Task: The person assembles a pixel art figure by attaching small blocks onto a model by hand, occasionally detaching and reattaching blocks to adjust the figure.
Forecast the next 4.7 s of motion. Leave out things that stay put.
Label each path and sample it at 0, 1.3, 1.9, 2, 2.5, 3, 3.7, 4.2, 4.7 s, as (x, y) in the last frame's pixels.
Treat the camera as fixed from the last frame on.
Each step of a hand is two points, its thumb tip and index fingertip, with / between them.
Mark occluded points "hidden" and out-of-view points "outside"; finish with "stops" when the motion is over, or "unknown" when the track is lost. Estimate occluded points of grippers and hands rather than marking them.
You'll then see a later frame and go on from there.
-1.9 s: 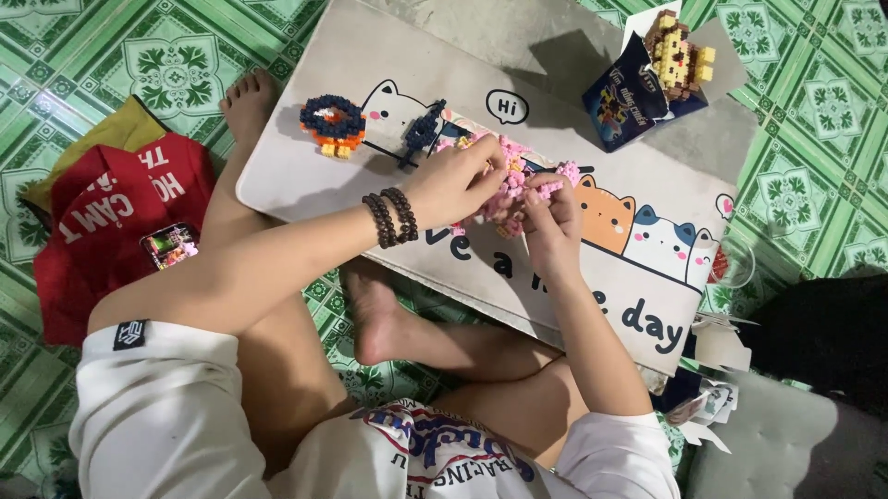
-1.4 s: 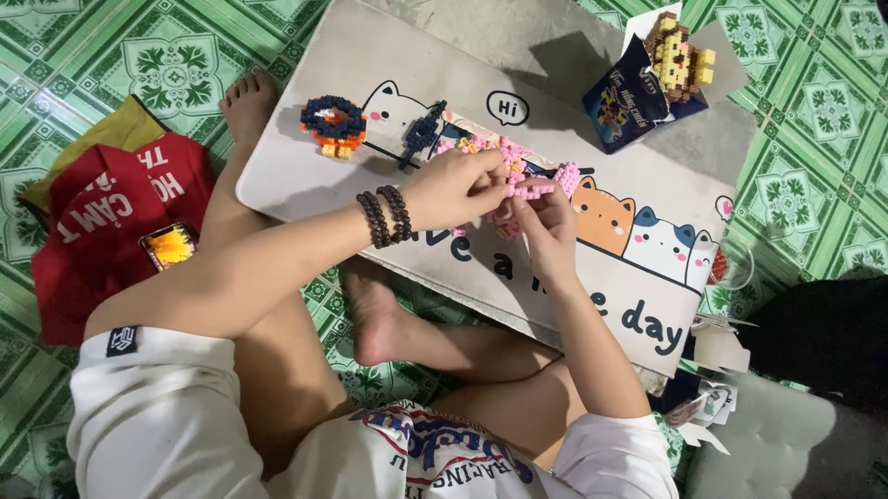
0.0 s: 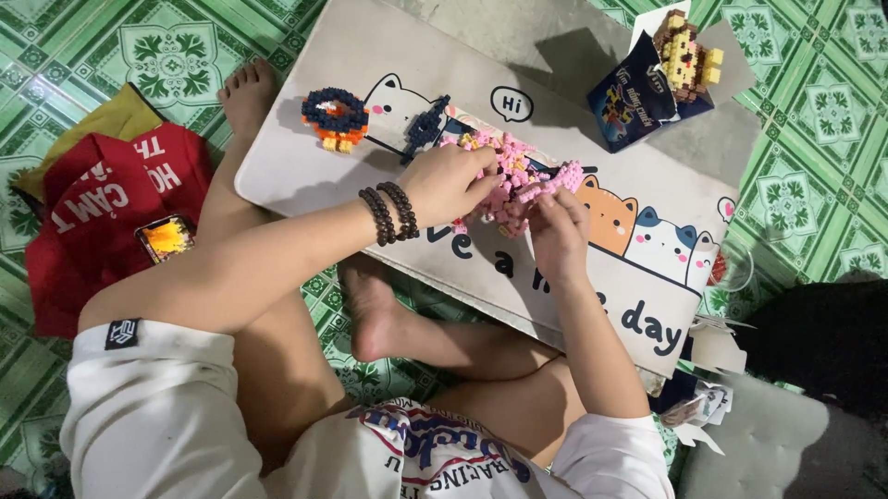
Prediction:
small pink block piece: hidden (535, 194) (526, 194) (523, 196) (518, 186) (507, 200) (510, 189) stops
left hand: (492, 181)/(489, 180) (515, 213)/(515, 211) (507, 204)/(515, 186) (509, 202)/(521, 185) (507, 192)/(505, 187) (505, 194)/(493, 195) (506, 180)/(509, 183) (505, 193)/(507, 192) (507, 189)/(511, 188)
right hand: (542, 196)/(524, 203) (519, 197)/(511, 199) (518, 196)/(504, 193) (521, 199)/(502, 193) (524, 194)/(507, 194) (511, 210)/(496, 217) (510, 195)/(514, 176) (512, 201)/(505, 200) (520, 200)/(509, 201)

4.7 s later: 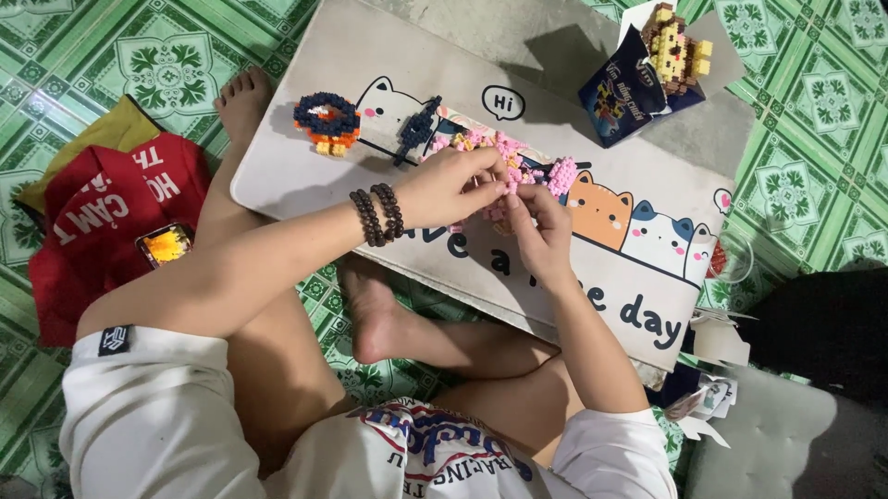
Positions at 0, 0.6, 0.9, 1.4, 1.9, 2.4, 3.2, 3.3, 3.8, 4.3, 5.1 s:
small pink block piece: (509, 189) (510, 188) (508, 190) (502, 201) (507, 203) (507, 201) (509, 209) (509, 208) (507, 196) (514, 192) (516, 184)
left hand: (500, 187)/(504, 186) (499, 192)/(503, 187) (498, 196)/(498, 193) (491, 210)/(495, 209) (496, 213)/(500, 210) (500, 210)/(500, 211) (504, 203)/(506, 208) (504, 203)/(505, 208) (500, 198)/(515, 188) (506, 191)/(509, 192) (496, 188)/(495, 193)
right hand: (514, 197)/(503, 198) (513, 194)/(509, 190) (509, 194)/(507, 196) (504, 206)/(502, 221) (510, 211)/(507, 221) (515, 202)/(503, 221) (522, 208)/(498, 216) (520, 209)/(495, 222) (520, 198)/(498, 218) (521, 198)/(507, 200) (518, 191)/(505, 197)

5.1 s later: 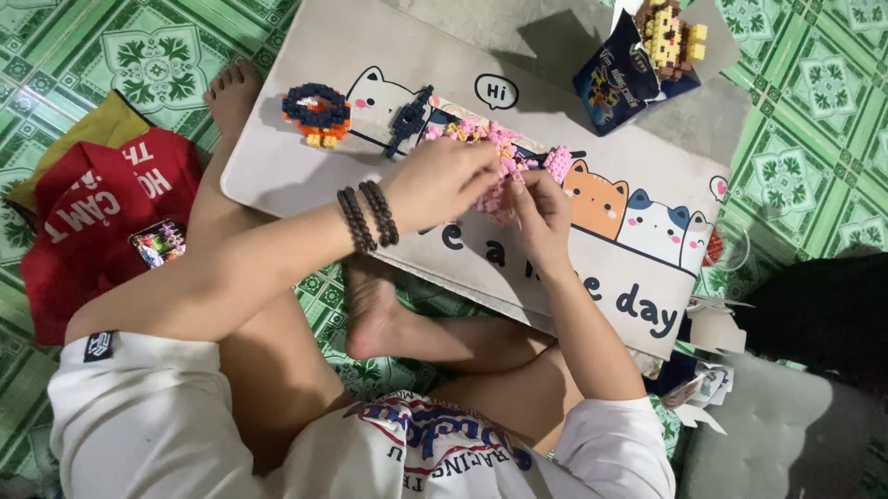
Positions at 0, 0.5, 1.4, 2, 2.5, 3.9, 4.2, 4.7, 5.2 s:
small pink block piece: (513, 175) (496, 185) (498, 193) (497, 187) (496, 187) hidden hidden hidden hidden
left hand: (493, 179)/(492, 183) (477, 174)/(480, 170) (501, 182)/(492, 186) (500, 181)/(488, 181) (496, 180)/(494, 182) (469, 170)/(476, 161) (468, 169)/(479, 159) (468, 161)/(486, 149) (468, 172)/(465, 169)
right hand: (515, 181)/(502, 188) (498, 188)/(484, 190) (502, 189)/(490, 191) (500, 191)/(484, 189) (499, 188)/(485, 186) (512, 184)/(508, 164) (513, 183)/(505, 170) (467, 231)/(470, 218) (522, 173)/(516, 173)

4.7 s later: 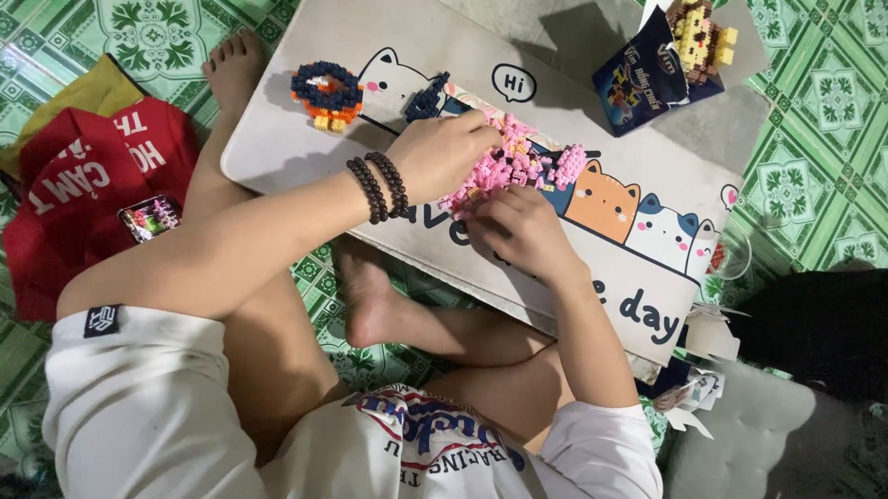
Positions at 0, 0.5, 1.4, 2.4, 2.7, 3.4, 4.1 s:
pink block model: (570, 164) (570, 164) (569, 160) (528, 186) (526, 187) (522, 187) (518, 190)
left hand: (478, 154)/(497, 143) (477, 166)/(475, 162) (469, 210)/(462, 216) (517, 197)/(531, 175) (518, 198)/(538, 173) (527, 187)/(540, 175) (530, 177)/(546, 172)
right hand: (473, 227)/(476, 214) (533, 171)/(528, 171) (560, 162)/(584, 148) (514, 207)/(542, 180) stops

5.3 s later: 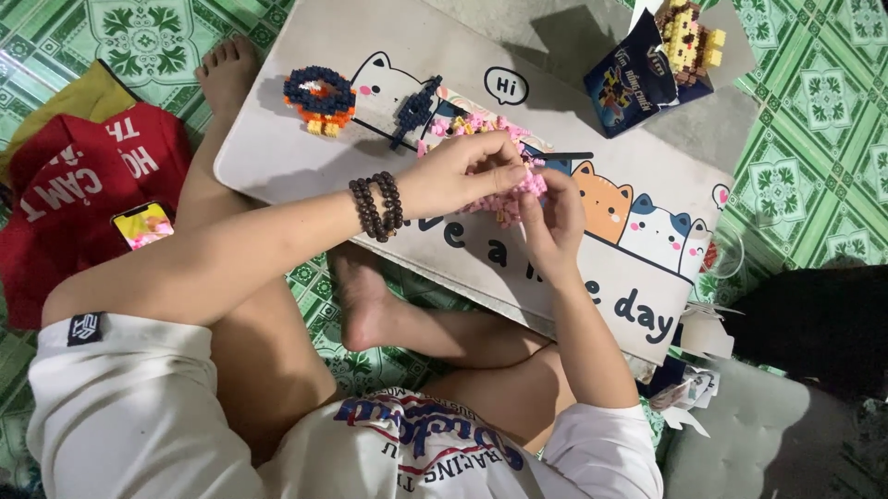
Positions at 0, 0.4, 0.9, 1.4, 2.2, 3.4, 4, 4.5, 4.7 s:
pink block model: (529, 183) (521, 184) (520, 180) (527, 174) (515, 193) (514, 203) (522, 192) (571, 193) (556, 201)
left hand: (526, 169)/(523, 183) (519, 162)/(512, 186) (513, 146)/(506, 170) (508, 152)/(501, 169) (503, 204)/(496, 196) (501, 215)/(491, 194) (503, 174)/(506, 179) (516, 185)/(520, 190) (515, 198)/(512, 191)
right hand: (530, 193)/(533, 170) (527, 196)/(523, 185) (541, 195)/(521, 178) (543, 194)/(536, 150) (505, 212)/(505, 170) (507, 218)/(506, 174) (524, 211)/(527, 169) (581, 189)/(568, 176) (567, 179)/(556, 180)

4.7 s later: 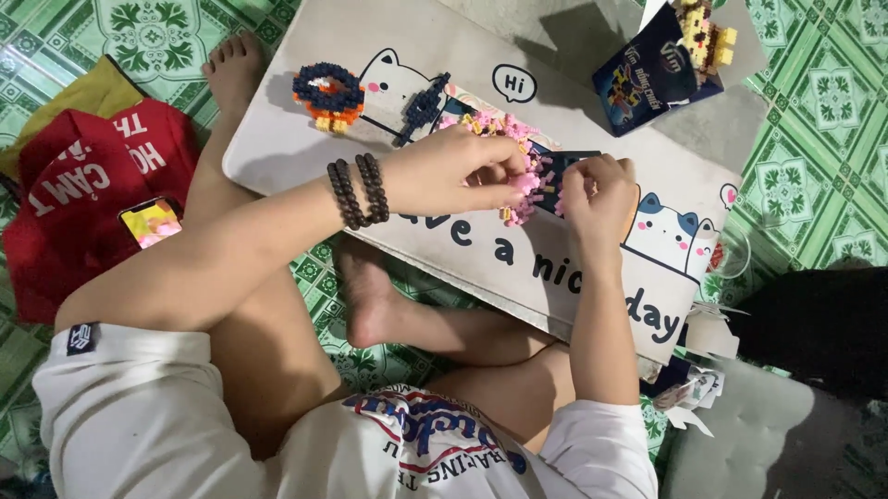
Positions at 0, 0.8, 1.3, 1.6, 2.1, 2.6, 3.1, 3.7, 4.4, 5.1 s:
pink block model: (563, 198) (585, 188) stops
tiny pale pink block: hidden (517, 187) (509, 191) (506, 185) (507, 165) (513, 167) hidden hidden hidden hidden
left hand: (523, 195)/(520, 187) (517, 190)/(511, 189) (510, 182)/(501, 191) (509, 188)/(497, 188) (512, 174)/(508, 156) (515, 167)/(516, 158) (509, 173)/(524, 169) (507, 180)/(499, 196) (491, 171)/(498, 166) (494, 162)/(498, 156)
right hand: (575, 176)/(563, 177) (519, 194)/(508, 193) (514, 198)/(502, 204) (512, 197)/(500, 200) (521, 177)/(517, 180) (531, 174)/(530, 156) (501, 202)/(522, 173) (506, 195)/(516, 174) (500, 209)/(516, 181) (502, 209)/(520, 179)

